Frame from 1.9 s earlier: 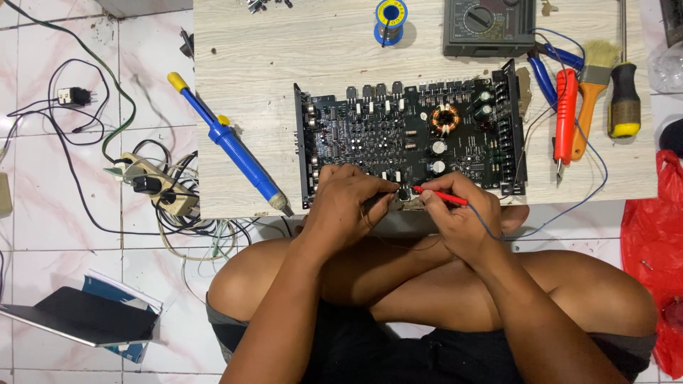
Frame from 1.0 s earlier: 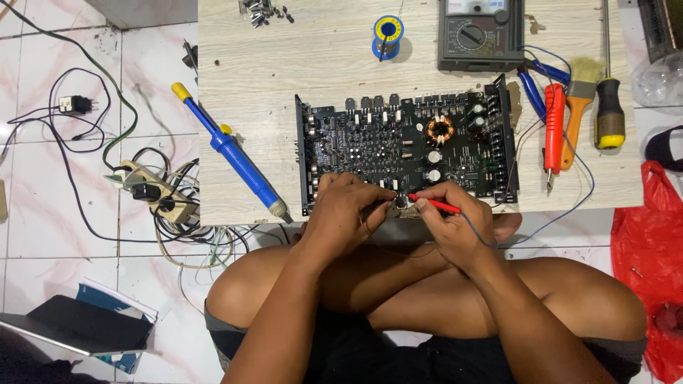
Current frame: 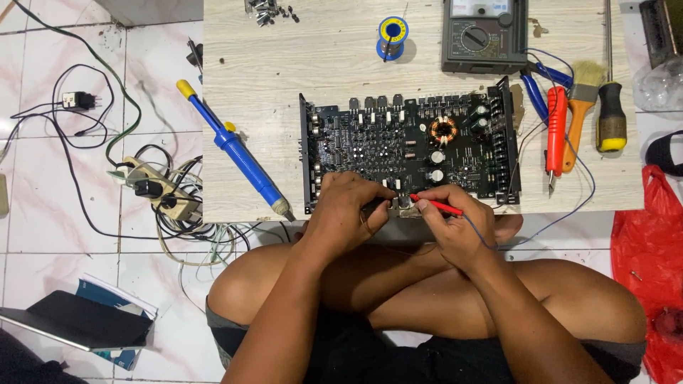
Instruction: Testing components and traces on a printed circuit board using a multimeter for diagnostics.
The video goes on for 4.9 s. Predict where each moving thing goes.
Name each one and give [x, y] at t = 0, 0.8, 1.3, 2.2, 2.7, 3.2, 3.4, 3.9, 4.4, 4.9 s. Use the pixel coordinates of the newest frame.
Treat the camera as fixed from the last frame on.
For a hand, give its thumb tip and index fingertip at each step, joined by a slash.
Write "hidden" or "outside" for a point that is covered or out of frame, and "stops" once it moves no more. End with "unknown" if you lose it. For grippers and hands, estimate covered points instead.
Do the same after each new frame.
red multimeter probe: [438, 205] [435, 203] [435, 203] [436, 206] [422, 211] [420, 208] stops
black multimeter probe: [370, 207] [372, 206] [372, 206] [360, 205] [357, 208] [358, 207] [358, 207] [364, 200] [360, 200] [358, 200]
left hand: [389, 205]/[391, 198] [387, 205]/[392, 197] [389, 206]/[393, 198] [376, 205]/[379, 196] [373, 207]/[378, 200] [373, 206]/[376, 199] [373, 206]/[376, 199] [375, 204]/[379, 197] [374, 201]/[374, 193] [370, 203]/[373, 194]
right hand: [422, 202]/[421, 196] [420, 202]/[420, 197] [422, 202]/[422, 199] [419, 204]/[420, 194] [406, 207]/[404, 199] [406, 207]/[402, 198] [406, 207]/[400, 198] [412, 204]/[405, 196] [409, 203]/[403, 194] [403, 204]/[397, 196]

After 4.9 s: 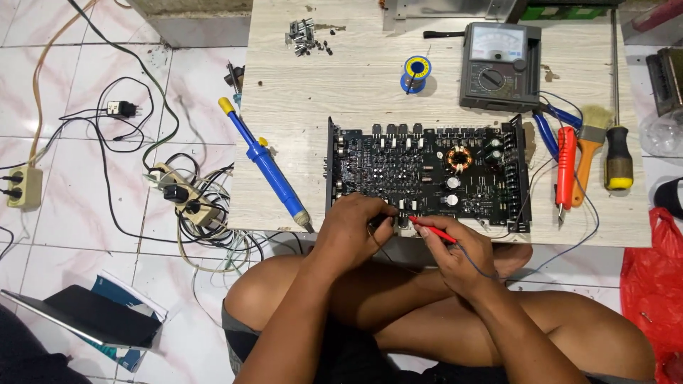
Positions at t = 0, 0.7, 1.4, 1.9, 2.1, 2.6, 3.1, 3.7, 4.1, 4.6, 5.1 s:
black amplifier circuit board: [427, 175] [427, 175] [427, 175] [425, 173] [428, 174] [428, 175] [429, 161] stops
red multimeter probe: [435, 230] [433, 227] [448, 226] [553, 196] [555, 196] [559, 191] [455, 211] [432, 216] [429, 216] stops
black multimeter probe: [377, 222] [377, 221] [379, 222] hidden hidden hidden hidden [362, 220] [362, 220] [363, 219] [364, 214]
left hand: [389, 225]/[392, 217] [390, 222]/[391, 217] [391, 224]/[399, 212] [356, 179]/[337, 148] [352, 178]/[333, 146] [350, 179]/[335, 145] [376, 221]/[379, 197] [382, 212]/[383, 202] stops
right hand: [419, 228]/[414, 221] [418, 229]/[415, 221] [436, 230]/[434, 211] [522, 198]/[538, 177] [524, 195]/[541, 176] [525, 189]/[544, 171] [448, 206]/[442, 193] [416, 214]/[413, 208] stops

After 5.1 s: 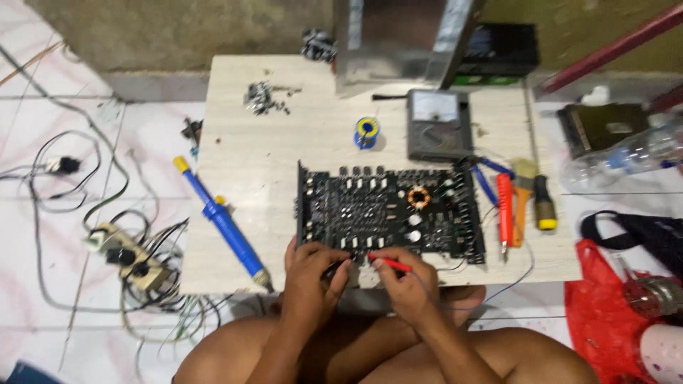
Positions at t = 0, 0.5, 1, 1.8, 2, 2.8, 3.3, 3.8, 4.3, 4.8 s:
red multimeter probe: [392, 263] [391, 264] [392, 262] [387, 262] [388, 262] [387, 261] [388, 262] [383, 267] [369, 266] [369, 266]
black multimeter probe: [332, 270] [332, 271] [328, 270] [329, 271] [330, 270] [331, 268] [329, 268] [314, 272] stops
left hand: [347, 269]/[345, 259] [347, 269]/[345, 260] [343, 261]/[340, 259] [343, 262]/[343, 259] [345, 261]/[344, 258] [343, 267]/[344, 260] [344, 261]/[343, 258] [325, 263]/[327, 259] stops
right hand: [379, 266]/[376, 257] [379, 267]/[375, 259] [375, 261]/[372, 257] [370, 263]/[368, 258] [371, 262]/[368, 258] [376, 263]/[373, 257] [371, 263]/[367, 257] [373, 266]/[368, 259] [364, 267]/[358, 260] [362, 267]/[355, 259]

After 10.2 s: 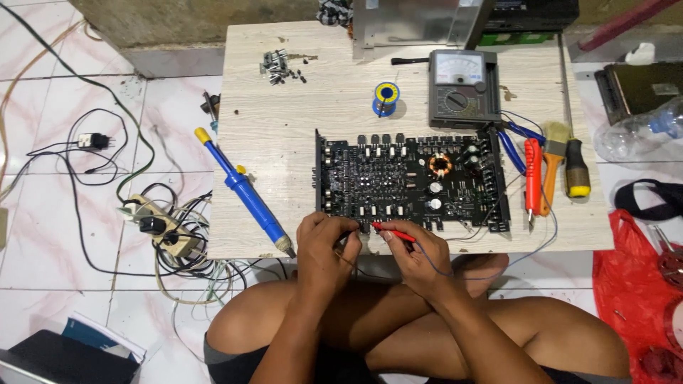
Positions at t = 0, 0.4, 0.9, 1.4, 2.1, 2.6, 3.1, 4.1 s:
red multimeter probe: [395, 233] [402, 237] [508, 232] [491, 219] [479, 228] [475, 226] [472, 226] [470, 224]
black multimeter probe: [343, 240] [344, 242] [357, 263] [379, 243] [406, 219] stops
left hand: [355, 232]/[357, 229] [356, 235]/[358, 230] [369, 250]/[373, 244] [427, 218]/[428, 204] [418, 216]/[420, 210] [419, 219]/[421, 211] stops
right hand: [387, 233]/[382, 226] [394, 235]/[389, 229] [496, 228]/[488, 219] [479, 221]/[475, 208] [462, 229]/[462, 222] [460, 227]/[458, 221] [456, 228]/[454, 222] [455, 227]/[452, 221]

